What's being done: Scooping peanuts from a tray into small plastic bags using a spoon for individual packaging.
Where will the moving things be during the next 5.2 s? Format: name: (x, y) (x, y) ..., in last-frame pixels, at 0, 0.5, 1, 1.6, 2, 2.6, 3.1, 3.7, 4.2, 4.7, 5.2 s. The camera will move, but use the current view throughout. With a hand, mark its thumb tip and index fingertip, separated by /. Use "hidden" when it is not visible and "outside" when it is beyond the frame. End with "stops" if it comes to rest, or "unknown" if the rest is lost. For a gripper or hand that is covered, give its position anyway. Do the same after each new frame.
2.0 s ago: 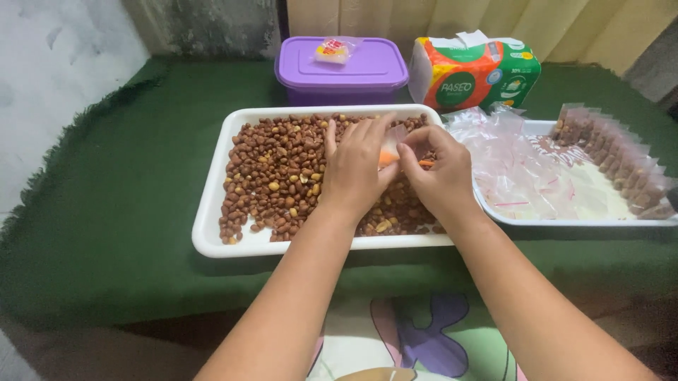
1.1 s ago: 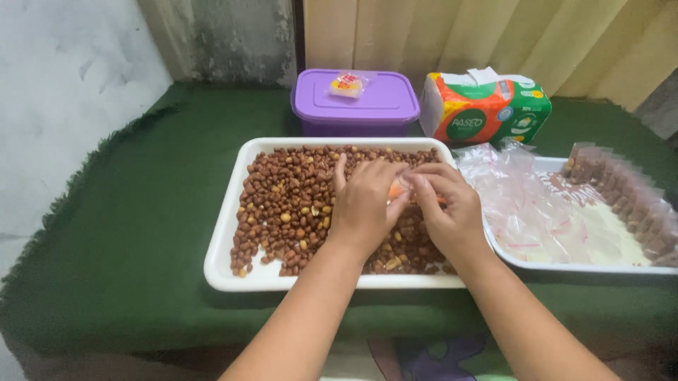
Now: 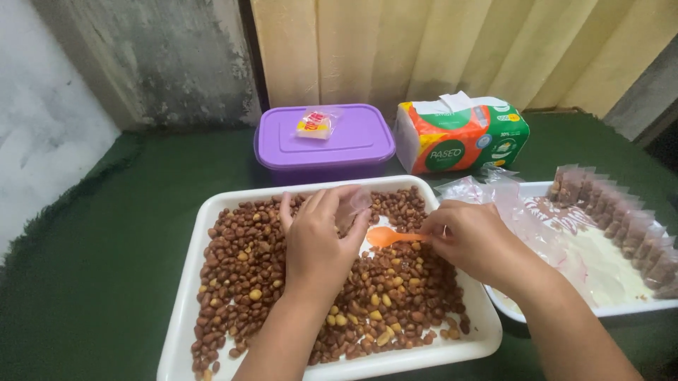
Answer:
orange plastic spoon: (395, 237) (397, 212) (391, 211) (393, 201) (378, 219) (390, 196) (391, 194) (389, 196) (384, 196) (395, 199) (381, 219)
left hand: (369, 214)/(357, 191) (370, 210)/(360, 188) (367, 205)/(357, 184) (365, 208)/(348, 182) (357, 206)/(347, 187) (362, 213)/(345, 191) (354, 213)/(339, 190) (355, 211)/(339, 188) (363, 214)/(348, 193) (358, 207)/(341, 184) (357, 208)/(341, 185)
right hand: (430, 238)/(425, 236) (431, 212)/(420, 213) (416, 216)/(415, 215) (417, 207)/(417, 208) (398, 223)/(398, 221) (417, 203)/(415, 204) (422, 201)/(419, 201) (420, 203)/(416, 199) (414, 203)/(411, 200) (422, 204)/(421, 204) (400, 220)/(401, 219)

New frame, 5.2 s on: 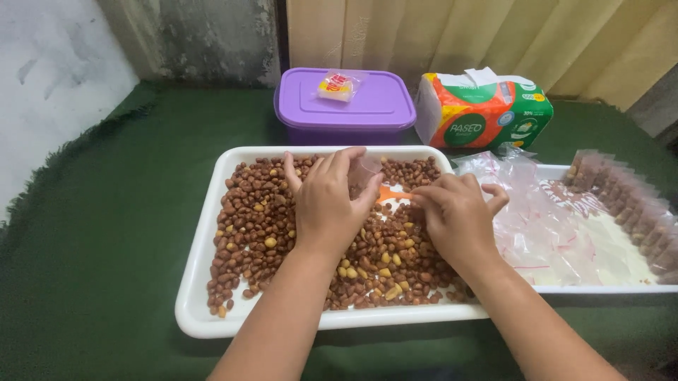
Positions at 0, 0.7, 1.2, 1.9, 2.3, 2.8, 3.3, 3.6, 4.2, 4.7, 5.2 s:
orange plastic spoon: (395, 195) (410, 167) (409, 169) (409, 162) (391, 198) (401, 186) (417, 161) (406, 170) (404, 166) (414, 165) (388, 198)
right hand: (416, 196)/(417, 196) (442, 175)/(439, 174) (440, 175)/(434, 172) (444, 172)/(438, 169) (417, 201)/(413, 203) (424, 188)/(421, 188) (449, 171)/(444, 169) (435, 177)/(431, 173) (441, 173)/(435, 172) (445, 172)/(443, 171) (410, 202)/(413, 201)

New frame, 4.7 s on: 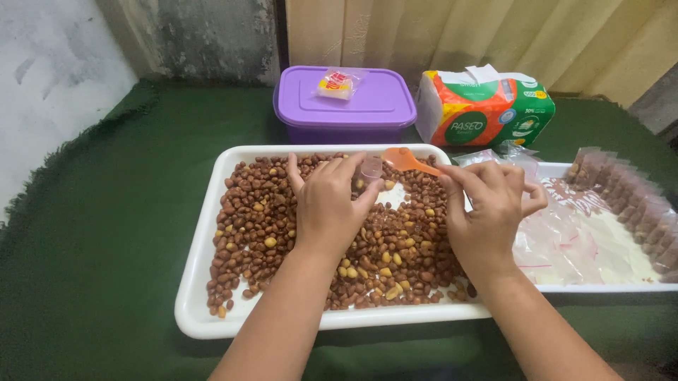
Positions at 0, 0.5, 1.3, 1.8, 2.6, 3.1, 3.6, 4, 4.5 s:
orange plastic spoon: (414, 164) (388, 197) (409, 164) (406, 165) (408, 158) (406, 168) (385, 198) (398, 180) (410, 166)
small clear zip bag: (368, 171) (366, 167) (366, 172) (368, 177) (367, 174) (355, 167) (351, 159) (345, 156) (363, 172)
left hand: (379, 185)/(364, 159) (380, 173)/(363, 150) (378, 180)/(362, 160) (380, 184)/(367, 161) (379, 183)/(367, 159) (370, 170)/(361, 169) (371, 156)/(358, 150) (360, 152)/(355, 145) (383, 178)/(362, 174)
right hand: (446, 171)/(444, 170) (411, 201)/(414, 200) (440, 175)/(438, 175) (441, 174)/(436, 171) (443, 170)/(441, 168) (438, 178)/(435, 176) (410, 203)/(411, 201) (426, 189)/(425, 188) (440, 177)/(438, 178)

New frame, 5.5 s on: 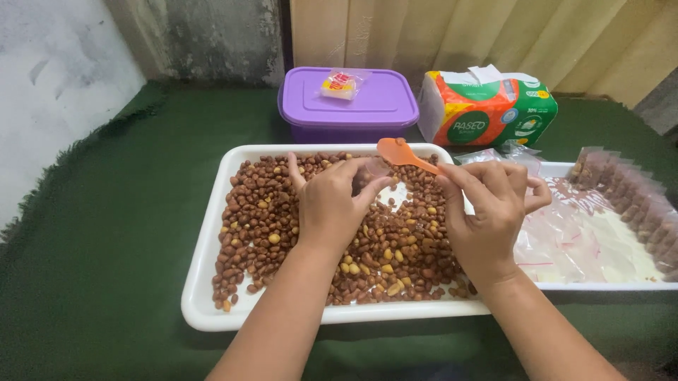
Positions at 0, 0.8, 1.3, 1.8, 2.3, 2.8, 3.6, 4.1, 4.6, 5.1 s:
orange plastic spoon: (410, 159) (399, 183) (395, 187) (388, 192) (409, 164) (412, 157) (400, 187) (391, 191) (406, 173) (413, 160)
small clear zip bag: (371, 173) (348, 158) (331, 148) (340, 153) (362, 172) (362, 170) (338, 153) (348, 157) (360, 167) (373, 175)
left hand: (392, 182)/(373, 166) (378, 159)/(352, 161) (349, 144)/(337, 144) (369, 155)/(338, 138) (378, 182)/(356, 179) (381, 169)/(358, 171) (353, 149)/(346, 150) (373, 157)/(352, 153) (379, 162)/(360, 173) (392, 185)/(372, 178)
right hand: (447, 171)/(441, 168) (435, 187)/(430, 190) (424, 190)/(422, 191) (418, 196)/(417, 194) (441, 174)/(439, 174) (448, 169)/(442, 168) (430, 194)/(429, 193) (420, 193)/(421, 195) (437, 181)/(436, 183) (447, 171)/(442, 169)

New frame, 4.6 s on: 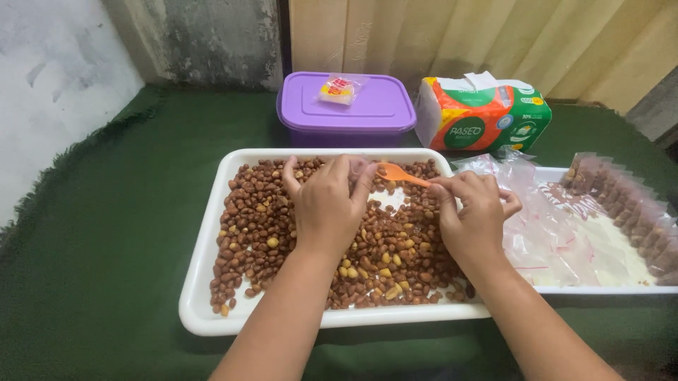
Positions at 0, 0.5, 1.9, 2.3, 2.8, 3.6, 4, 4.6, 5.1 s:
orange plastic spoon: (404, 177) (410, 165) (400, 186) (412, 201) (435, 206) stops
small clear zip bag: (358, 171) (371, 179) (362, 178) (381, 190) (395, 202) (406, 191) (402, 185) (406, 190) (400, 192)
left hand: (377, 166)/(359, 177) (390, 189)/(370, 182) (387, 174)/(371, 174) (408, 196)/(388, 184) (412, 230)/(409, 175) (403, 206)/(405, 192) (402, 202)/(403, 167) stops
right hand: (434, 185)/(433, 187) (444, 175)/(439, 173) (426, 191)/(428, 190) (420, 191)/(420, 182) (407, 203)/(406, 198) (412, 198)/(410, 189) (410, 199)/(411, 186) (417, 196)/(419, 190) (411, 198)/(408, 189)

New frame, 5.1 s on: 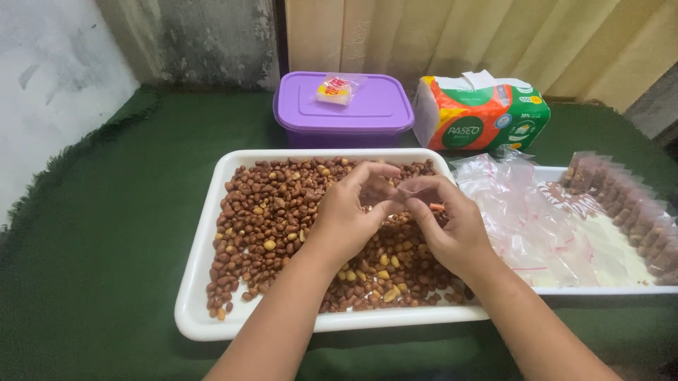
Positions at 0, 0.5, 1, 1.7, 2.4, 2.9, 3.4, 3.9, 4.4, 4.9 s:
left hand: (400, 206)/(400, 172) (400, 207)/(401, 175) (397, 212)/(399, 179) (398, 211)/(402, 186) (407, 199)/(405, 189) (407, 204)/(401, 195) (403, 203)/(400, 199) (405, 205)/(399, 202) (400, 202)/(397, 205) (401, 211)/(397, 210)

